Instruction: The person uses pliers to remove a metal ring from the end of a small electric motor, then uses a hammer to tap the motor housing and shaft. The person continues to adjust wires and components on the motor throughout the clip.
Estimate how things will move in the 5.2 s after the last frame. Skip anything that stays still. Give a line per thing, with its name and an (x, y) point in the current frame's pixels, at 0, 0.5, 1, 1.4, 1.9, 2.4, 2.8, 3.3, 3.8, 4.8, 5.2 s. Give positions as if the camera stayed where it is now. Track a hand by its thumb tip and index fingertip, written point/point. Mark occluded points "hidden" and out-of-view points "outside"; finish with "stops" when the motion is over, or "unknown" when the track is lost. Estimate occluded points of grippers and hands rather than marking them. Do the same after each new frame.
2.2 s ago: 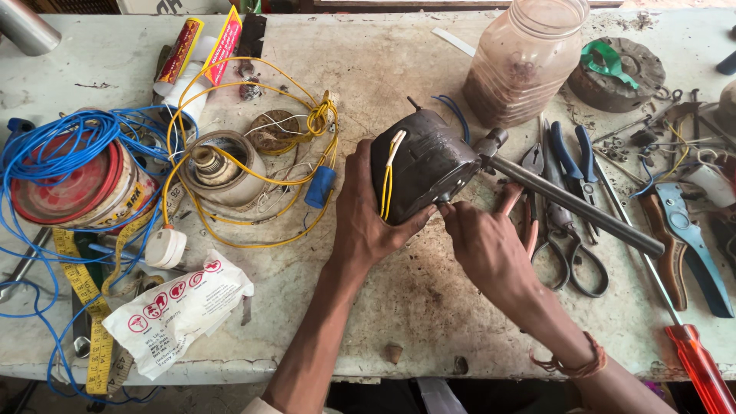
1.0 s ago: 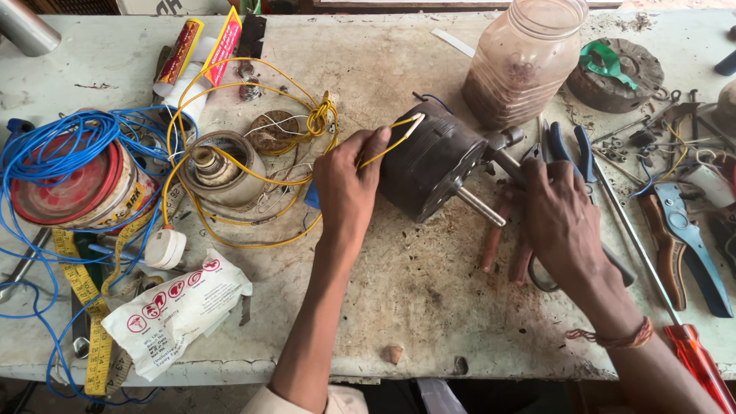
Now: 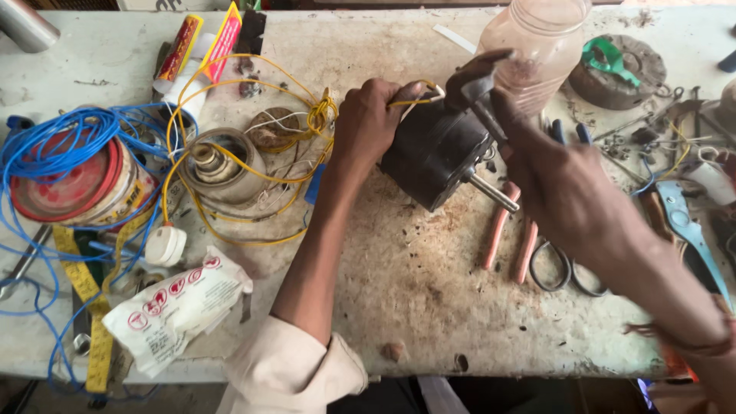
black electric motor with wires: (435, 152) (437, 149) (433, 154) (430, 160) (432, 157) (434, 156) (429, 158) (428, 161) stops
claw hammer: (529, 161) (555, 157) (579, 203) stops
left hand: (417, 96)/(399, 113) (423, 87)/(405, 98) (392, 89)/(377, 105) (349, 116)/(336, 89) (421, 203)/(384, 155) (452, 189)/(380, 119) (443, 196)/(381, 126) (444, 198)/(377, 130) (441, 198)/(376, 130) (442, 201)/(377, 133) (440, 206)/(377, 133)
right hand: (499, 143)/(490, 88) (524, 131)/(513, 83) (551, 185)/(543, 165) (460, 211)/(478, 198) (462, 204)/(477, 201) (458, 206)/(474, 197) (467, 197)/(461, 215) (445, 209)/(463, 217) (455, 206)/(455, 222) (453, 212)/(454, 217) (558, 216)/(573, 204)

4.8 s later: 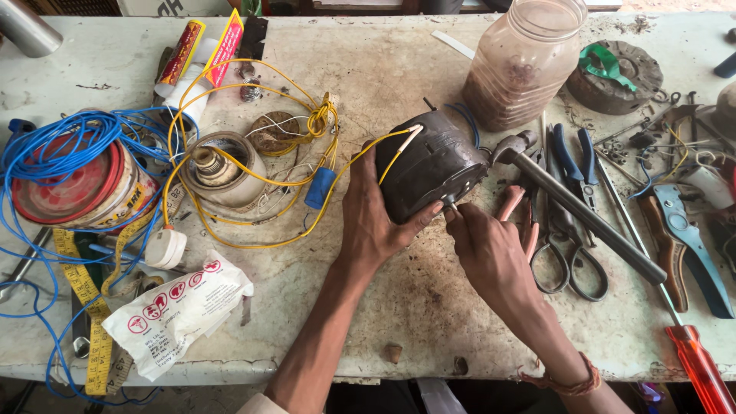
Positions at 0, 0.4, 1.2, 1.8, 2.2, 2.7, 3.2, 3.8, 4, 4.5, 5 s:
black electric motor with wires: (428, 166) (426, 168) (414, 173) (406, 174) (410, 175) (402, 178) (397, 176) (445, 181) stops
claw hammer: (580, 209) (579, 211) (582, 214) (556, 283) (533, 285) (499, 279) (534, 274) (619, 264) (560, 270) (691, 283) (599, 286)
left hand: (441, 205)/(376, 137) (439, 210)/(376, 137) (414, 221)/(366, 147) (414, 219)/(325, 136) (421, 158)/(299, 107) (443, 179)/(366, 145) (433, 199)/(384, 122) (455, 220)/(421, 124) (455, 218)/(425, 122) (454, 217)/(425, 124) (447, 221)/(416, 128)
right hand: (452, 216)/(453, 220) (556, 220)/(572, 208) (572, 208)/(574, 210) (561, 277)/(541, 280) (504, 289)/(505, 287) (478, 287)/(483, 245) (510, 286)/(510, 248) (634, 249)/(597, 251) (558, 263)/(542, 274) (721, 263)/(674, 257) (600, 275)/(564, 278)

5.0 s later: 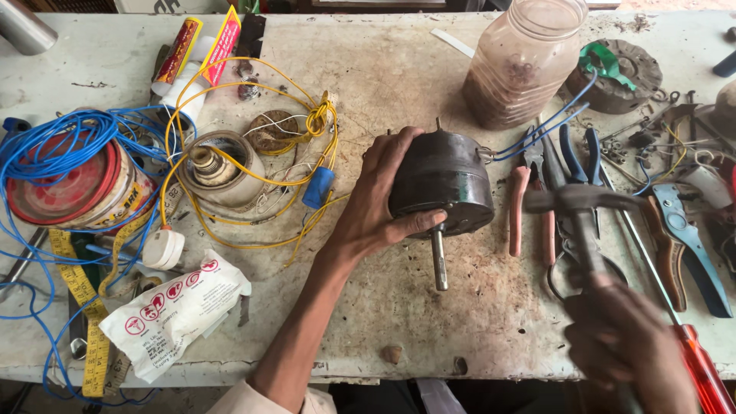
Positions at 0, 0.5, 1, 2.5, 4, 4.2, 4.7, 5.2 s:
black electric motor with wires: (440, 183) (442, 182) (451, 173) (451, 175) (447, 180) (442, 181) (425, 180) (437, 180)
claw hammer: (598, 285) (599, 264) (601, 225) (604, 231) (603, 227) (622, 230) (555, 293) (586, 287)
left hand: (446, 220)/(415, 127) (451, 218)/(407, 127) (486, 205)/(441, 134) (482, 207)/(440, 131) (461, 219)/(435, 136) (454, 217)/(426, 138) (422, 203)/(394, 138) (445, 211)/(417, 141)
right hand: (599, 274)/(563, 277) (579, 259)/(577, 277) (531, 228)/(531, 211) (473, 227)/(478, 237) (579, 211)/(604, 220) (620, 206)/(604, 213) (557, 262)/(533, 265) (575, 258)/(563, 250)

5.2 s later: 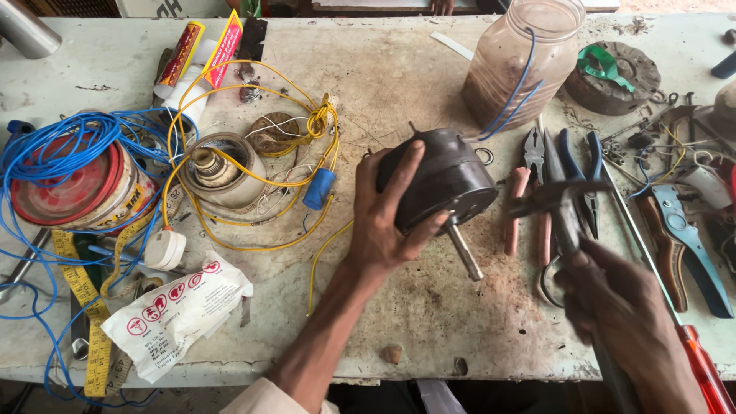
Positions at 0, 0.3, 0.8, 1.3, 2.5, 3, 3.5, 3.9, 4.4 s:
black electric motor with wires: (437, 182) (456, 175) (456, 176) (457, 176) (454, 176) (453, 178) (458, 176) (457, 178) (466, 171)
claw hammer: (587, 287) (609, 231) (601, 233) stops
left hand: (445, 212)/(417, 143) (477, 209)/(441, 139) (472, 213)/(436, 139) (472, 213)/(435, 139) (462, 214)/(427, 145) (467, 217)/(432, 141) (474, 215)/(451, 144) (472, 216)/(447, 143) (467, 224)/(420, 127)
right hand: (576, 260)/(563, 251) (585, 217)/(589, 192) (477, 231)/(479, 218) (479, 233)/(468, 246) (478, 228)/(474, 239) (472, 233)/(476, 245) (472, 226)/(476, 256) (489, 230)/(472, 251) (577, 218)/(594, 202)

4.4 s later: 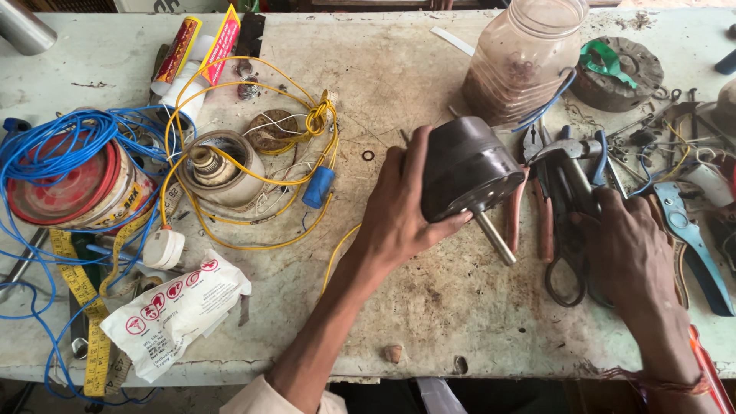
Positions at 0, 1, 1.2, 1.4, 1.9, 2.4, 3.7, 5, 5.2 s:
black electric motor with wires: (466, 168) (477, 133) (480, 132) (481, 136) (476, 136) (471, 140) (459, 150) stops
claw hammer: (603, 230) (699, 223) (589, 254) (631, 260) (624, 289) (606, 227) (610, 232) stops
left hand: (467, 221)/(420, 124) (468, 189)/(477, 96) (473, 186)/(485, 86) (483, 194)/(490, 95) (474, 198)/(482, 103) (474, 194)/(479, 101) (455, 209)/(457, 113) stops
right hand: (577, 215)/(594, 199) (604, 263)/(599, 228) (579, 272)/(583, 237) (607, 259)/(603, 214) (620, 294)/(617, 243) (581, 203)/(591, 171) (499, 207)/(493, 219) (479, 212)/(492, 214) (478, 202)/(492, 226)

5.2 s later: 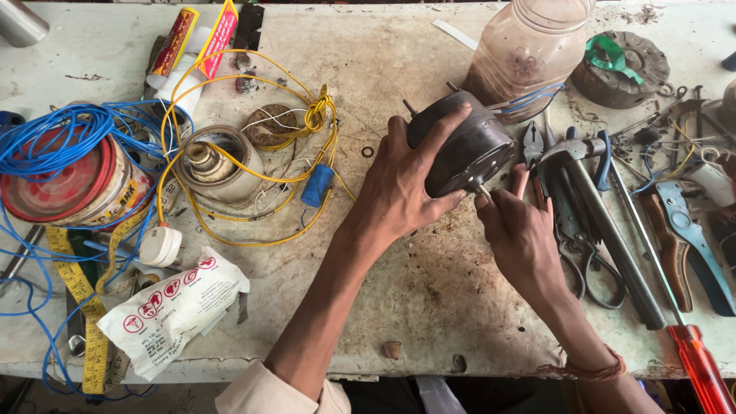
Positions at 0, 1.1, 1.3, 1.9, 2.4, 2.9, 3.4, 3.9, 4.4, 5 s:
black electric motor with wires: (462, 144) (457, 145) (458, 145) (457, 145) (451, 152) (444, 159) (441, 167) (439, 159) (429, 148) (427, 149)
pink-handled pliers: (531, 184) (531, 184) (531, 184) (531, 184) (531, 184) (528, 177) (548, 187) (583, 163) (536, 182) (555, 181)
left hand: (459, 202)/(463, 109) (457, 201)/(456, 107) (458, 201)/(459, 108) (456, 203)/(454, 107) (451, 201)/(445, 145) (487, 180)/(472, 139) (483, 177)/(426, 124) (493, 145)/(463, 102) (469, 138)/(426, 78) (468, 143)/(418, 83)
right hand: (479, 199)/(493, 223) (502, 188)/(486, 212) (487, 197)/(486, 212) (491, 195)/(489, 203) (551, 210)/(565, 196) (524, 233)/(527, 179) (577, 226)/(563, 202) (557, 241)/(555, 184) (519, 232)/(535, 180) (566, 225)/(571, 189)

